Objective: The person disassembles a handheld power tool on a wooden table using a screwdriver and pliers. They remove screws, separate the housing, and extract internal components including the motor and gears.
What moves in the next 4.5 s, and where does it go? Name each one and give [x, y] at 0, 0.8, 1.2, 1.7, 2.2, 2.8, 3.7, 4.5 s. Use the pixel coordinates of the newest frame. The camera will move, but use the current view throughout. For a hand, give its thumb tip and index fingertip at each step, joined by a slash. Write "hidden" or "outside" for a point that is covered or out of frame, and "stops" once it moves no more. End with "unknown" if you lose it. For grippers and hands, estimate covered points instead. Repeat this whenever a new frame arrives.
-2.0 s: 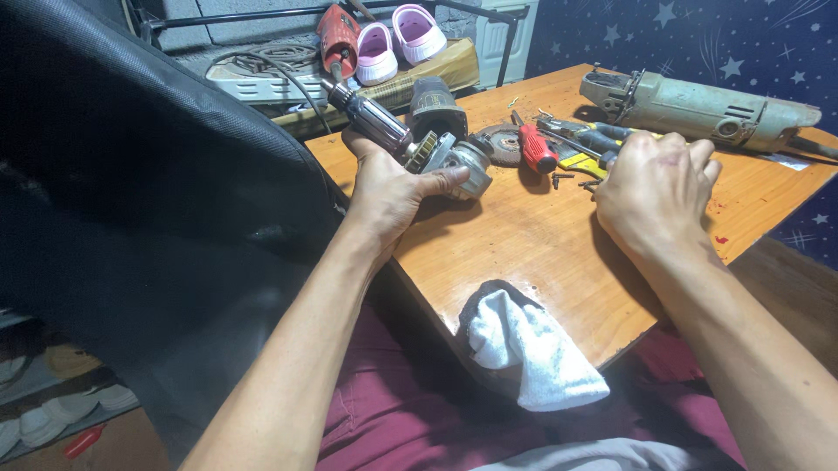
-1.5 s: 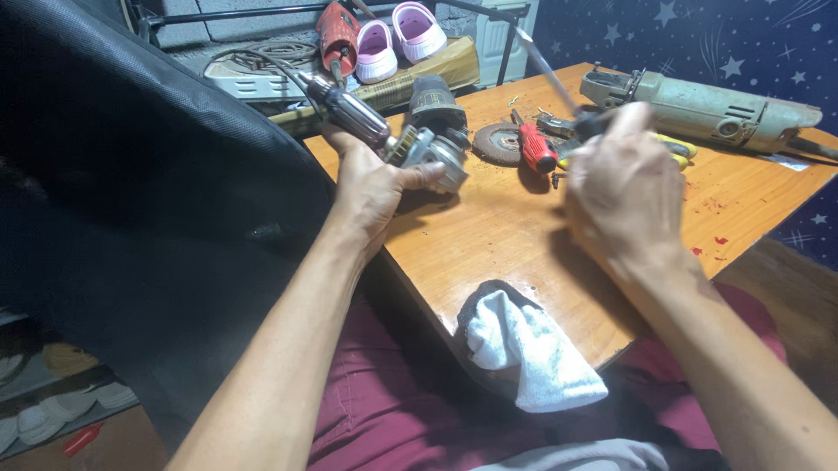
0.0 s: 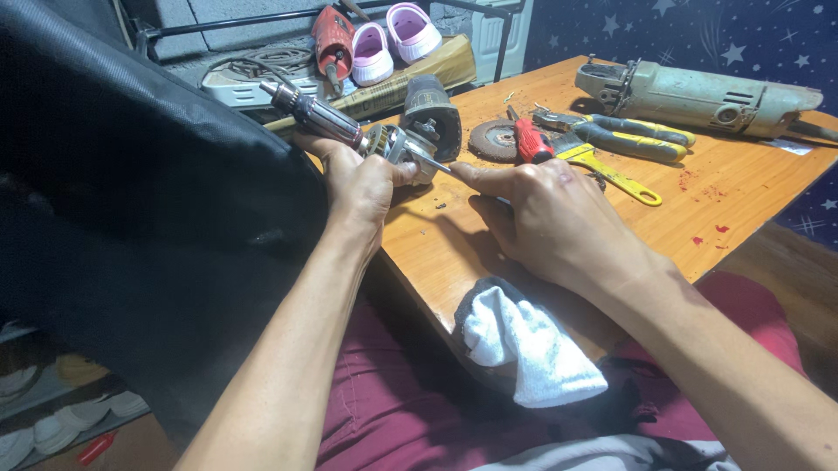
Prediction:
motor armature with metal gear housing: [367, 140] [365, 135] [371, 136] [369, 139] [376, 142] [393, 149] [382, 144] [394, 150]
black and yellow screwdriver: [448, 170] [442, 169] [463, 173] [521, 175] [499, 192] [497, 206] stops
round bevel gear with spindle cover: [419, 147] [416, 142] [424, 133] [423, 130] [436, 141] [448, 164] [486, 130] [521, 120]
left hand: [404, 166]/[359, 128] [406, 162]/[381, 130] [415, 159]/[348, 131] [410, 151]/[342, 119] [407, 159]/[355, 115] [420, 167]/[377, 110] [407, 162]/[366, 114] [418, 173]/[375, 119]
right hand: [473, 201]/[452, 165] [451, 210]/[451, 165] [484, 205]/[470, 173] [510, 187]/[518, 176] [491, 198]/[501, 163] [455, 141]/[459, 145] [510, 94]/[497, 147] [543, 136]/[512, 115]

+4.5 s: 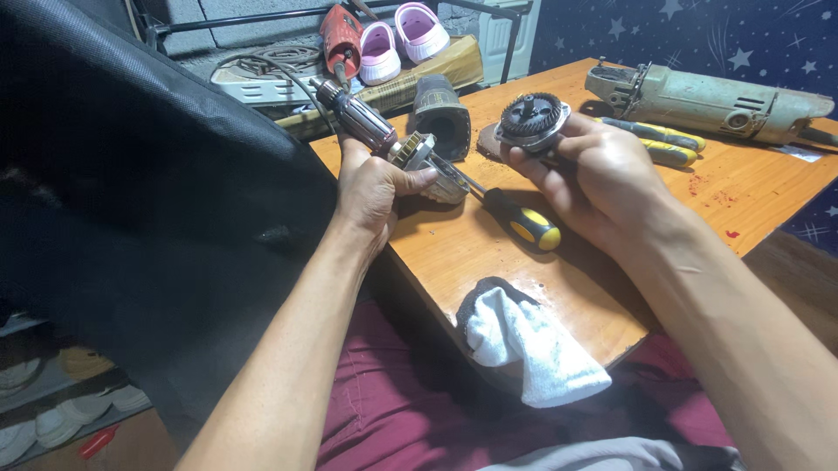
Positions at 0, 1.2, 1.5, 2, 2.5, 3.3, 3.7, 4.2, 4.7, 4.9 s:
round bevel gear with spindle cover: [532, 122] [539, 172] [542, 172] [555, 174] [560, 174] [562, 178] [549, 225] stops
left hand: [427, 173]/[385, 118] [428, 175]/[382, 107] [427, 175]/[381, 114] [427, 176]/[383, 115] [427, 182]/[409, 144] [420, 179]/[395, 140] [409, 166]/[409, 143] [385, 147]/[385, 137] [381, 146]/[372, 124] [379, 145]/[371, 128]
right hand: [554, 138]/[523, 117] [546, 183]/[529, 148] [541, 179]/[536, 162] [558, 186]/[571, 173] [579, 168]/[593, 171] [589, 174]/[593, 182] [624, 163]/[618, 149] [490, 203]/[518, 180] [510, 206]/[530, 200] [501, 218]/[528, 203]

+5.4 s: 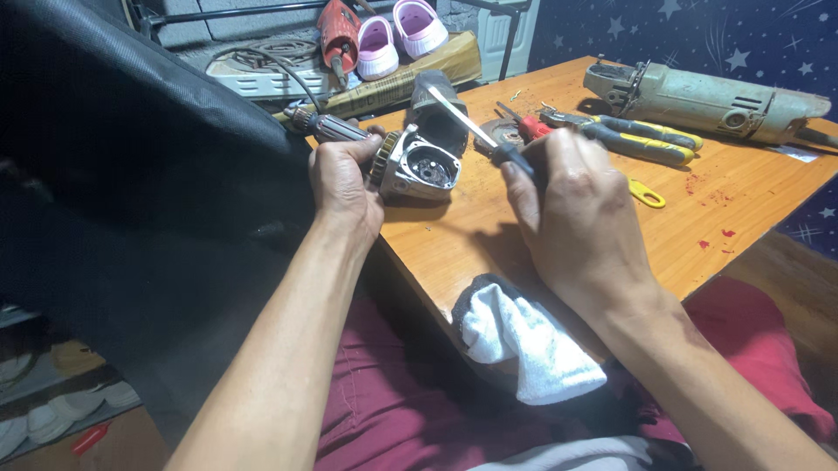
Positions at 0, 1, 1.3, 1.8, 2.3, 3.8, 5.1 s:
motor armature with metal gear housing: [382, 154] [387, 146] [387, 137] [393, 142] stops
black and yellow screwdriver: [512, 158] [512, 172] [514, 164] [515, 164] [528, 170] [521, 181] [522, 175]
left hand: [371, 136]/[359, 122] [370, 136]/[370, 126] [372, 121]/[382, 116] [382, 127]/[383, 123] [382, 126]/[380, 122] [385, 127]/[380, 120] [390, 127]/[377, 114]
right hand: [509, 170]/[534, 165] [523, 171]/[520, 161] [526, 169]/[521, 152] [525, 176]/[523, 149] [541, 163]/[543, 166] [531, 171]/[537, 171] [538, 175]/[544, 173]

